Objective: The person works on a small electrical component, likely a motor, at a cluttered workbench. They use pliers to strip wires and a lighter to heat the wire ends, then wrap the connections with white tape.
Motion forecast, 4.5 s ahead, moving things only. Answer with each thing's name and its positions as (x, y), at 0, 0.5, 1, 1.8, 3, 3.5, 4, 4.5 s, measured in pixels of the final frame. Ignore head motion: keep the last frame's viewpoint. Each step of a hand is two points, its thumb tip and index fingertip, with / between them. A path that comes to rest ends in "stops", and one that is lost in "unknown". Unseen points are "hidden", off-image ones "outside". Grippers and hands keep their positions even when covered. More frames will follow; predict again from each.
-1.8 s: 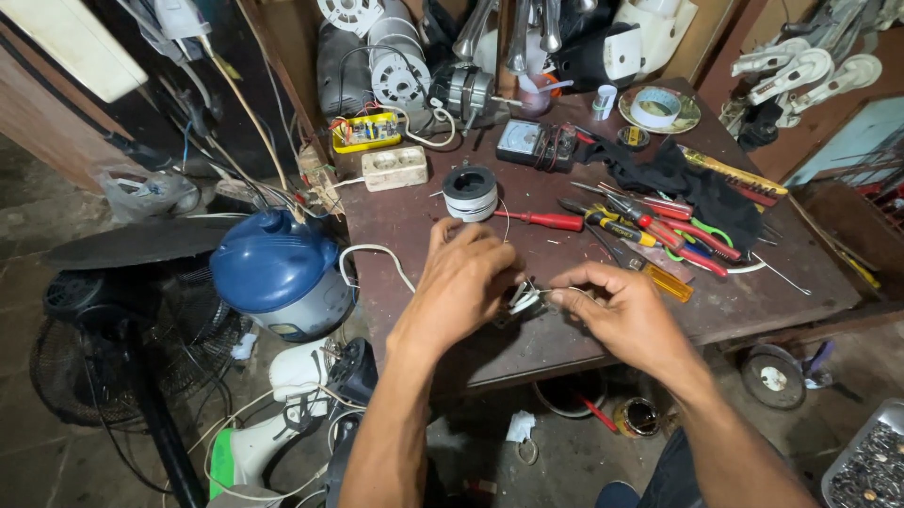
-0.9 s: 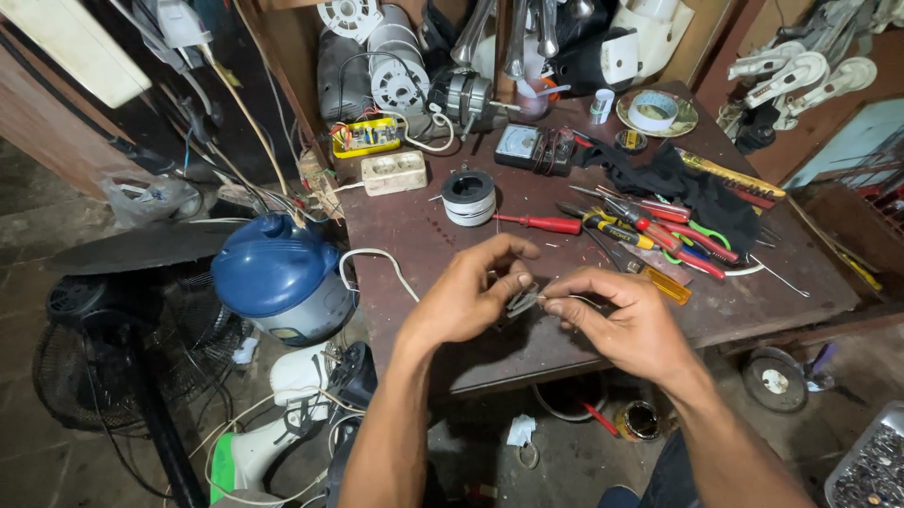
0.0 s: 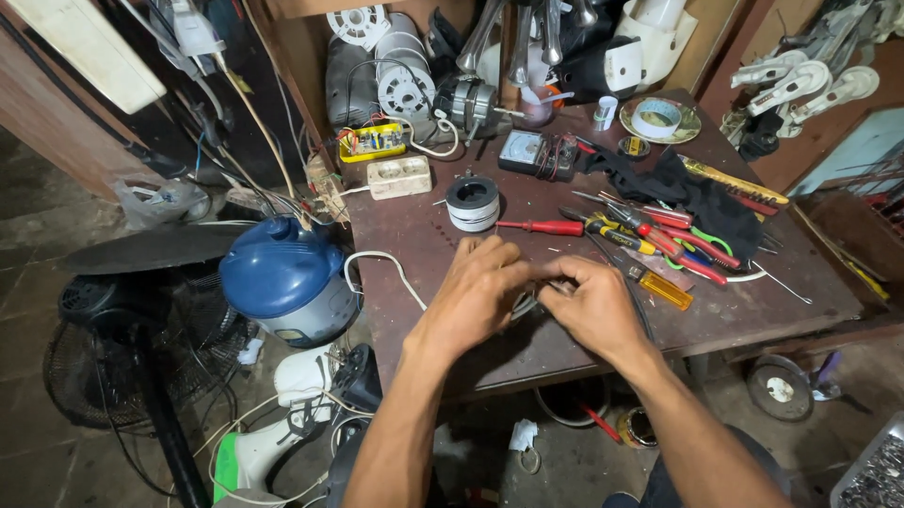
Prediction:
thin white wire: (544, 284) (538, 287) (537, 291) (544, 291) (559, 304) (563, 299) (573, 334) (544, 329)
left hand: (515, 297)/(535, 282) (522, 284)/(515, 286) (530, 279)/(522, 286) (530, 283)/(524, 285) (494, 301)/(498, 289) (501, 302)/(511, 293) (508, 292)/(508, 289) (504, 285)/(501, 281)
right hand: (540, 289)/(537, 277) (546, 294)/(549, 278) (539, 298)/(533, 289) (553, 303)/(549, 293) (580, 313)/(578, 319) (593, 307)/(592, 311) (599, 308)/(592, 318) (557, 376)/(566, 372)

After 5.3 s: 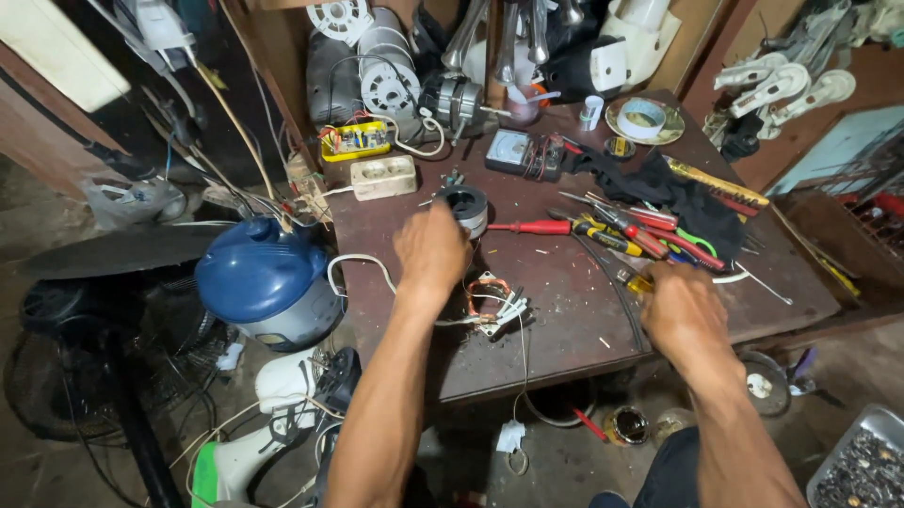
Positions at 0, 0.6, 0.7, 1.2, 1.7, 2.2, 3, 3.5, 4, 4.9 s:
spool of white wire: (466, 212) (465, 161) (456, 155) (446, 179) (486, 195) (477, 190) (460, 202) (480, 210) (485, 209) (490, 210)
yellow lighter: (636, 284) (643, 288) (643, 287) (624, 255) (561, 246) (545, 260) (530, 259) (530, 271) (529, 267) (524, 264)
thin white wire: (524, 353) (524, 353) (524, 353) (524, 353) (524, 353) (524, 353) (479, 272) (483, 283) (489, 284) (488, 289)
left hand: (463, 240)/(451, 225) (458, 203)/(458, 180) (448, 201)/(446, 183) (454, 223)/(445, 213) (470, 240)/(479, 229) (493, 228)/(496, 216) (487, 244)/(473, 222) (504, 260)/(493, 215) (515, 267)/(501, 223) (518, 262)/(505, 229)
right hand: (645, 303)/(644, 283) (643, 306)/(644, 282) (641, 309)/(642, 286) (616, 271)/(620, 245) (508, 253)/(525, 224) (500, 253)/(500, 242) (527, 253)/(513, 227) (526, 256)/(508, 234) (527, 255)/(520, 237) (523, 259)/(517, 237)

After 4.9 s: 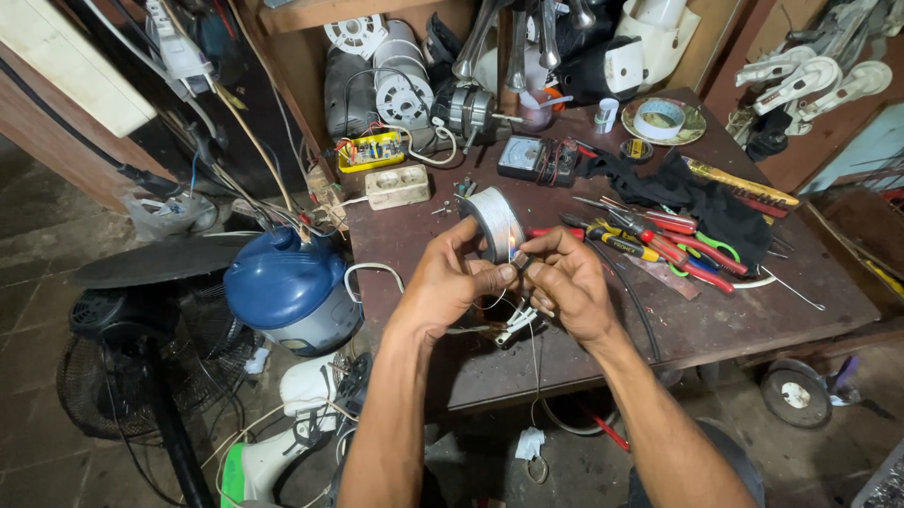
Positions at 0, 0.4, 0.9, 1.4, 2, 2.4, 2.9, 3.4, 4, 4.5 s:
spool of white wire: (493, 222) (492, 221) (479, 195) (506, 201) (493, 199) (510, 212) (610, 143) (668, 110) stops
yellow lighter: (531, 274) (531, 274) (584, 266) (587, 276) (593, 260) (596, 272) (601, 286) stops
thin white wire: (497, 298) (497, 298) (508, 264) (519, 269) (532, 275) (536, 285) (524, 260) (440, 254) (433, 261) (446, 281)
left hand: (524, 272)/(511, 239) (524, 273)/(511, 235) (509, 281)/(483, 208) (540, 293)/(508, 194) (532, 292)/(488, 203) (536, 299)/(511, 207) (524, 270)/(514, 187) (418, 213)/(381, 166) (407, 219)/(381, 188) (392, 224)/(381, 204)
right hand: (532, 268)/(525, 246) (533, 265)/(528, 243) (582, 258)/(571, 218) (538, 275)/(533, 278) (562, 265)/(566, 252) (561, 258)/(575, 219) (634, 148)/(637, 154) (684, 90)/(695, 101) (589, 265)/(593, 251) (534, 357)/(533, 347)

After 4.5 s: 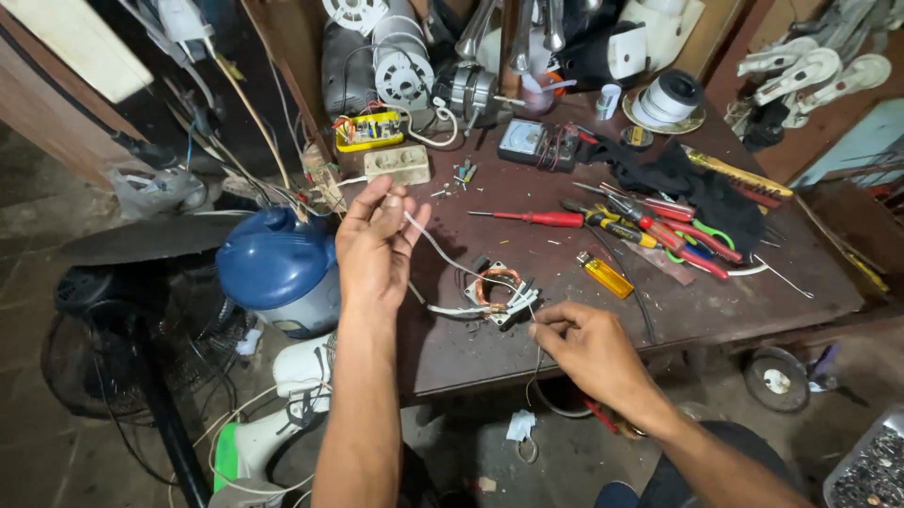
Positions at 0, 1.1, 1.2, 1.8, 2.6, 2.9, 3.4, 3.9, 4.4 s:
thin white wire: (452, 261) (543, 308) stops
left hand: (400, 202)/(388, 181) (517, 286)/(496, 284) (513, 286)/(496, 284) (516, 266)/(486, 290) (518, 329)/(511, 296) (519, 327)/(511, 296) (513, 332)/(510, 292) (525, 328)/(512, 288) (520, 274)/(501, 284)
right hand: (537, 338)/(536, 328) (559, 322)/(551, 319) (559, 323)/(550, 322) (568, 314)/(575, 326) (566, 272)/(566, 283) (558, 277)/(561, 291) (557, 282)/(559, 295) (573, 276)/(571, 288) (566, 282)/(567, 297)

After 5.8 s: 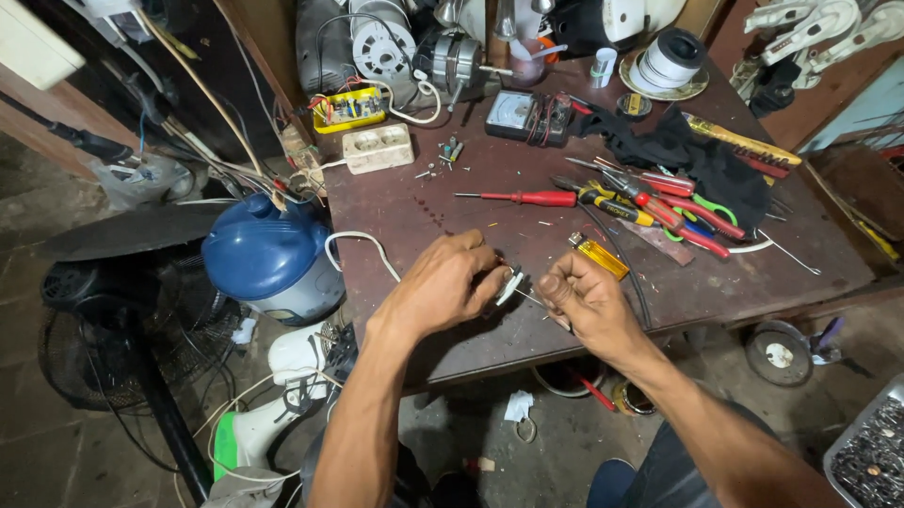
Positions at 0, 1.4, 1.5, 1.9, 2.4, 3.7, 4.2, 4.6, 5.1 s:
small motor stator with copper windings: (503, 285) (499, 275) (499, 271) (498, 270) (500, 271) (484, 277) stops
thin white wire: (531, 298) (540, 298) (540, 297) (567, 286) (567, 296) (512, 262) (506, 259) (506, 260) (500, 269)
left hand: (505, 273)/(487, 278) (515, 299)/(500, 292) (515, 301)/(501, 296) (515, 300)/(501, 303) (514, 298)/(500, 298) (475, 271)/(477, 271) (477, 270)/(478, 269) (477, 271)/(478, 270) (484, 273)/(483, 272)
right hand: (544, 273)/(551, 288) (565, 267)/(566, 284) (575, 268)/(574, 284) (649, 266)/(642, 294) (605, 264)/(597, 248) (523, 257)/(533, 263) (518, 260)/(526, 265) (521, 263)/(524, 266) (509, 274)/(509, 273)

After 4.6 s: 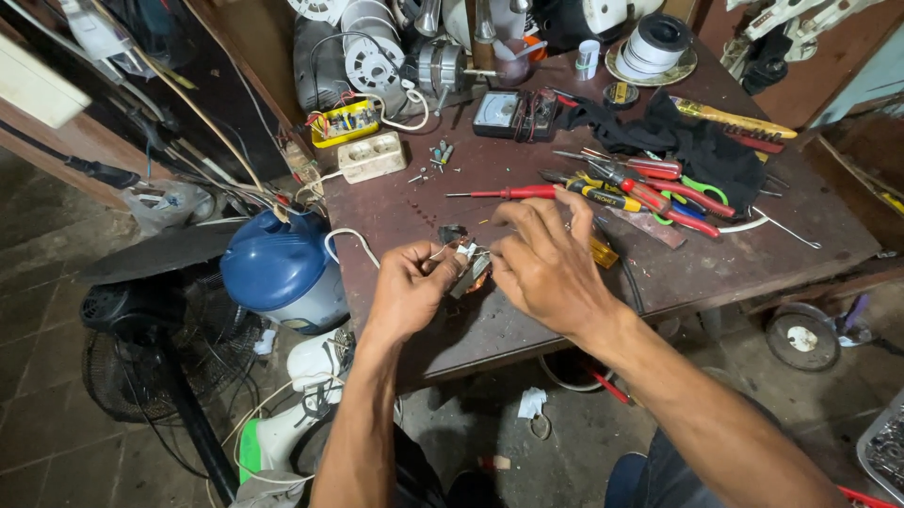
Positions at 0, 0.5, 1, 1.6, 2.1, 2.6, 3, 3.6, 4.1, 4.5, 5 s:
small motor stator with copper windings: (470, 268) (469, 272) (474, 264) (474, 261) (468, 262) (455, 257) (436, 251) (435, 267) (441, 270) (455, 267) (460, 267)
thin white wire: (484, 251) (482, 261) (495, 277) (508, 275) (508, 277) (505, 260) hidden hidden hidden hidden (482, 227)
left hand: (461, 264)/(463, 263) (469, 266)/(469, 265) (481, 281)/(479, 274) (492, 286)/(485, 285) (491, 288)/(483, 293) (480, 270)/(475, 292) (454, 262)/(466, 276) (466, 279)/(475, 275) (483, 284)/(475, 300) stops
right hand: (498, 253)/(501, 255) (490, 265)/(489, 263) (519, 302)/(523, 232) (509, 287)/(510, 256) (516, 288)/(513, 274) (511, 296)/(505, 257) (487, 256)/(461, 267) (481, 250)/(492, 255) (477, 246)/(471, 262) (484, 253)/(486, 255) (482, 235)/(494, 247)

